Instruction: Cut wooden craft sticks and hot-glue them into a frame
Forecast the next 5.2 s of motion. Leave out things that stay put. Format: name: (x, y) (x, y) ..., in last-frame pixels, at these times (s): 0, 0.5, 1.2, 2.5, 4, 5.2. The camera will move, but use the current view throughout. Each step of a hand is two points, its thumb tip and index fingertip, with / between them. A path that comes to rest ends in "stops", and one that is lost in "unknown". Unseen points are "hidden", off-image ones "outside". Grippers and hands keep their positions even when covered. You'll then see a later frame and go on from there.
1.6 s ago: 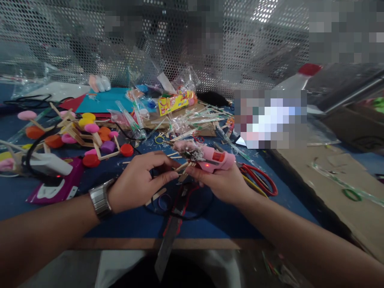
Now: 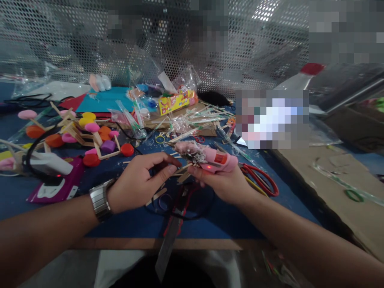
pink hot glue gun: (209, 158) (208, 174) (222, 154) (231, 150) (210, 174) (198, 150)
glued wooden stick strip: (184, 177) (186, 174) (189, 169) (195, 163) (184, 182) (187, 169)
glued wooden stick strip: (184, 168) (183, 166) (183, 163) (192, 154) (181, 178) (178, 166)
left hand: (176, 166)/(181, 169) (178, 177)/(174, 184) (179, 180)/(175, 191) (179, 174)/(159, 196) (176, 183)/(183, 186) (178, 172)/(167, 188)
right hand: (185, 167)/(180, 155) (188, 179)/(191, 177) (194, 159)/(198, 158) (199, 151)/(205, 158) (187, 182)/(184, 179) (183, 163)/(192, 165)

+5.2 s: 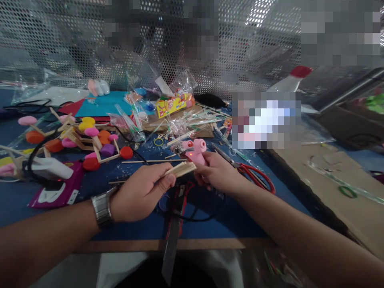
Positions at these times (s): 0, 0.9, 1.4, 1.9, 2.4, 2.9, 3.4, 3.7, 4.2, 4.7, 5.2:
pink hot glue gun: (196, 152) (196, 152) (212, 143) (214, 153) (217, 151) (229, 144) (225, 143) (223, 143) (211, 150) (208, 154) (223, 142)
glued wooden stick strip: (185, 170) (190, 183) (188, 179) (184, 175) (181, 171) (188, 152) (191, 153) (193, 159) (185, 169) (189, 182) (198, 163)
glued wooden stick strip: (176, 168) (182, 180) (180, 176) (176, 171) (171, 162) (169, 160) (174, 161) (175, 161) (176, 165) (178, 171) (189, 149)
left hand: (176, 174)/(166, 189) (181, 185)/(173, 197) (179, 181)/(167, 195) (178, 176)/(166, 194) (174, 168)/(174, 188) (172, 166)/(178, 169) (172, 167)/(177, 170) (172, 167)/(179, 157) (175, 172)/(177, 147) (180, 179)/(187, 166) (179, 177)/(164, 199)
right hand: (182, 165)/(190, 166) (187, 162)/(197, 172) (197, 150)/(194, 150) (183, 170)/(196, 166) (188, 165)/(196, 161) (199, 153)/(206, 150) (200, 148)/(204, 152) (198, 149)/(203, 151) (189, 160)/(193, 160) (184, 168)/(187, 163) (200, 146)/(202, 147)

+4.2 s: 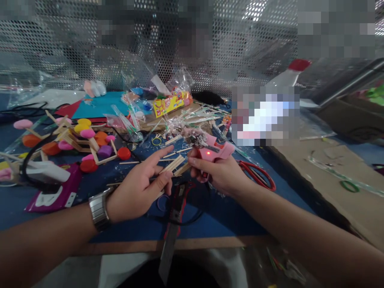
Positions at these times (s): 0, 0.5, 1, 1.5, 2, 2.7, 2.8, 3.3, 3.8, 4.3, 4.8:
pink hot glue gun: (209, 149) (205, 152) (220, 140) (217, 149) (205, 159) (222, 144) (225, 142) (231, 137) (229, 138) stops
glued wooden stick strip: (182, 169) (187, 182) (196, 163) (190, 178) (182, 188) (192, 169) (194, 163) (199, 155) stops
glued wooden stick strip: (173, 165) (176, 171) (186, 148) (179, 163) (169, 176) (183, 153) (186, 148) (193, 138) stops
left hand: (173, 172)/(174, 147) (178, 179)/(185, 165) (176, 177)/(161, 199) (177, 177)/(180, 162) (180, 180)/(177, 185) (176, 173)/(172, 181) (175, 172)/(171, 180) (174, 167)/(169, 178) (167, 159)/(168, 170) (172, 166)/(163, 171) (168, 158)/(167, 166)
right hand: (186, 159)/(191, 159) (181, 168)/(185, 163) (197, 145)/(200, 146) (192, 162)/(195, 158) (181, 176)/(183, 167) (196, 152)/(199, 150) (198, 148)/(201, 147) (206, 140)/(210, 139) (205, 140)/(207, 139) stops

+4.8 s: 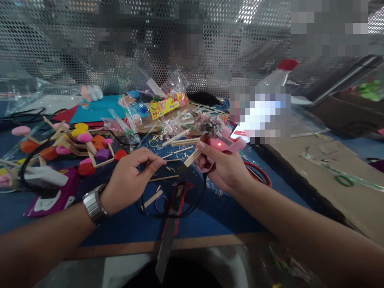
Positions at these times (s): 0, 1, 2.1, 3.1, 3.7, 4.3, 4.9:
pink hot glue gun: (220, 138) (210, 147) (199, 154) (193, 160) (197, 158) (194, 158) (202, 151)
glued wooden stick strip: (193, 158) (185, 173) (189, 183) (183, 193) (185, 191) (183, 189) (187, 179)
glued wooden stick strip: (186, 142) (175, 159) (171, 170) (168, 173) (167, 173) (169, 186) (160, 171)
left hand: (163, 160)/(163, 167) (167, 165)/(165, 160) (168, 170)/(167, 178) (174, 177)/(171, 190) (174, 180)/(172, 186) (175, 194)/(183, 202) (164, 176)/(173, 180)
right hand: (197, 143)/(200, 141) (186, 158)/(189, 155) (179, 169)/(177, 159) (172, 176)/(171, 171) (177, 172)/(182, 171) (173, 173)/(173, 167) (179, 163)/(180, 158)

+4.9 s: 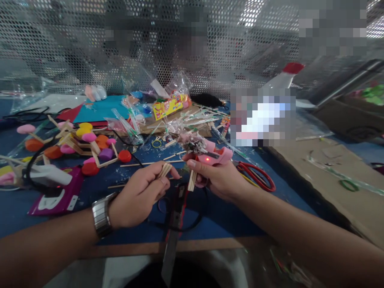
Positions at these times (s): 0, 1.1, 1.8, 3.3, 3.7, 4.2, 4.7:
glued wooden stick strip: (192, 180) (192, 180) (192, 180) (180, 176) (178, 176) (176, 173) (181, 178)
glued wooden stick strip: (164, 171) (161, 179) (162, 179) (174, 175) (166, 168) (161, 163) (163, 164)
left hand: (169, 177)/(178, 180) (162, 186)/(160, 196) (163, 184)/(159, 197) (179, 180)/(167, 202) (171, 168)/(177, 188) (166, 161)/(162, 182) (164, 166)/(168, 176)
right hand: (184, 164)/(184, 159) (185, 161)/(185, 159) (186, 162)/(185, 159) (179, 175)/(183, 169) (184, 163)/(188, 161) stops

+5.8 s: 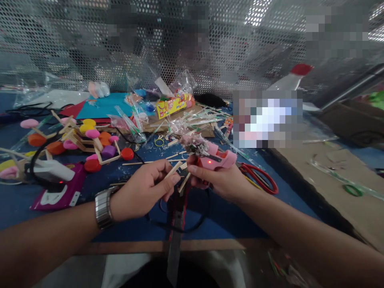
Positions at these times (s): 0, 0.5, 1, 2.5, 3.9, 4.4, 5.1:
pink hot glue gun: (210, 155) (209, 161) (211, 158) (206, 167) (212, 154) (204, 162) (211, 155)
glued wooden stick strip: (184, 182) (185, 192) (184, 188) (180, 194) (186, 183) (181, 191) (182, 179)
glued wooden stick strip: (173, 170) (175, 179) (172, 168) (168, 174) (166, 168) (169, 174) (173, 170)
left hand: (183, 175)/(173, 186) (184, 185)/(177, 190) (181, 174)/(174, 177) (175, 178)/(169, 180) (173, 171)/(167, 175) (176, 180)/(175, 181) (175, 168)/(181, 169)
right hand: (185, 169)/(187, 163) (185, 177)/(186, 170) (182, 176)/(187, 170) (180, 178)/(184, 179) (184, 166)/(190, 165) (178, 176)/(184, 175) (184, 167)/(189, 162)

